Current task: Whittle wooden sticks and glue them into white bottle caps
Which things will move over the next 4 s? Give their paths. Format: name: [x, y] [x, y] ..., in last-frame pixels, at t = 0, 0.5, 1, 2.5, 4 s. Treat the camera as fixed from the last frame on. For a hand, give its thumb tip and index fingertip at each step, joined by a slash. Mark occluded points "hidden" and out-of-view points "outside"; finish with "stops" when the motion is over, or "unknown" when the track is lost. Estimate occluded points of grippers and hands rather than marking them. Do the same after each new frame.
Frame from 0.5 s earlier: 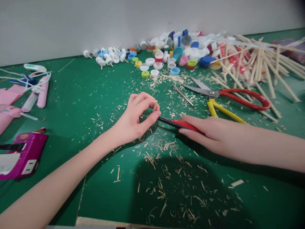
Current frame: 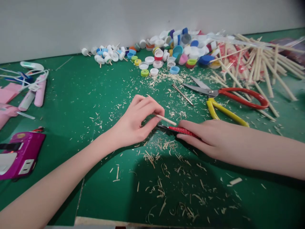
short wooden stick: [166, 120] [157, 100] [157, 120] [163, 110] [150, 125]
red and black utility knife: [181, 131] [180, 130] [180, 131] [177, 136] [178, 137]
left hand: [160, 116]/[160, 120] [155, 107]/[160, 106] [152, 106]/[158, 107] [154, 110]/[155, 110] [154, 110]/[160, 112]
right hand: [177, 136]/[181, 137] [177, 136]/[177, 133] [177, 136]/[178, 135] [178, 142]/[184, 141] [179, 142]/[186, 141]

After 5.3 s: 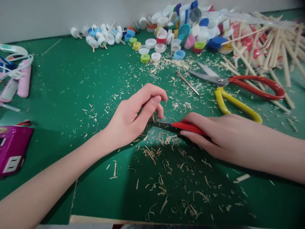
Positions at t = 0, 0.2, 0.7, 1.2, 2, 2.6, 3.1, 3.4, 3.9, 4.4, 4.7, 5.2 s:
left hand: [159, 98]/[167, 102] [156, 96]/[164, 100] [156, 97]/[163, 101] [156, 98]/[164, 101] [161, 99]/[167, 105] [161, 98]/[167, 104] [161, 100]/[167, 105] [157, 96]/[165, 101] [152, 95]/[160, 97] [153, 94]/[162, 94] [154, 96]/[163, 93] [159, 103]/[166, 105]
right hand: [183, 135]/[189, 131] [183, 134]/[187, 131] [183, 133]/[184, 130] [182, 134]/[184, 130] [182, 131]/[194, 137] [183, 129]/[193, 135] [182, 131]/[193, 136] [182, 129]/[191, 134] [181, 131]/[189, 135] [184, 127]/[189, 131] [183, 132]/[189, 135] [184, 133]/[191, 136]

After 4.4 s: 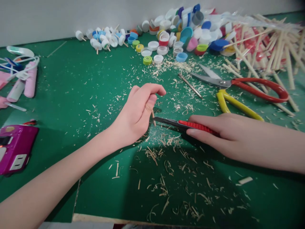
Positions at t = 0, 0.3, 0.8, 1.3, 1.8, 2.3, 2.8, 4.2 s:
short wooden stick: [153, 114] [154, 115] [156, 121] [158, 120] [157, 116] [157, 113] [158, 108] [154, 110]
red and black utility knife: [189, 126] [188, 130] [188, 133] [188, 132] [189, 128] [189, 128] [189, 127] [187, 130]
left hand: [155, 96]/[164, 96] [156, 98]/[166, 95] [162, 105]/[169, 107] [162, 104]/[171, 103] [160, 99]/[170, 98] [160, 99]/[169, 99] [163, 98]/[162, 106] [160, 97]/[160, 103]
right hand: [186, 129]/[191, 133] [185, 134]/[191, 137] [186, 135]/[193, 138] [187, 136]/[195, 140] [184, 133]/[195, 138] stops

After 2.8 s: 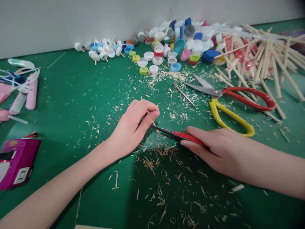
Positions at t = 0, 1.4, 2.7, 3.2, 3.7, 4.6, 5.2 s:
red and black utility knife: [183, 137] [182, 139] [183, 140] [184, 139] [183, 141] [190, 134] [183, 134]
right hand: [181, 143]/[190, 146] [179, 144]/[191, 147] [182, 144]/[190, 149] [181, 146]/[185, 142] [181, 145]/[185, 141] [194, 142]/[176, 124] [193, 142]/[175, 126]

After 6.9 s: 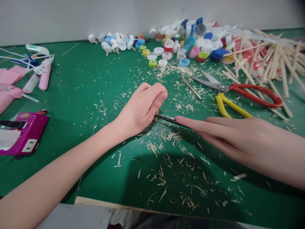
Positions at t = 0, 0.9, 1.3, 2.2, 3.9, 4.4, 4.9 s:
short wooden stick: [157, 112] [158, 110] [157, 107] [164, 114] [154, 107] stops
red and black utility knife: [186, 126] [187, 124] [188, 121] [189, 127] hidden hidden [200, 116]
left hand: [166, 94]/[164, 103] [166, 96]/[163, 104] [163, 97]/[163, 98] [167, 104]/[168, 103] [153, 95]/[154, 99] [157, 96]/[154, 102] [158, 97]/[152, 103]

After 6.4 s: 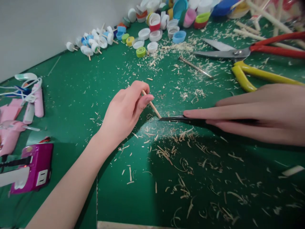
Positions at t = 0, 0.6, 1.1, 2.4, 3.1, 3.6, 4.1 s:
short wooden stick: [152, 104] [162, 107] [158, 106] [162, 112] [163, 110] [160, 108] [160, 106]
red and black utility knife: [200, 113] [200, 121] [197, 110] [199, 124] [205, 118] [203, 124] [202, 114]
left hand: [154, 96]/[151, 98] [171, 102]/[163, 102] [162, 96]/[159, 97] [163, 104]/[170, 96] [164, 103]/[175, 91] [160, 101]/[173, 90] [158, 97]/[169, 89]

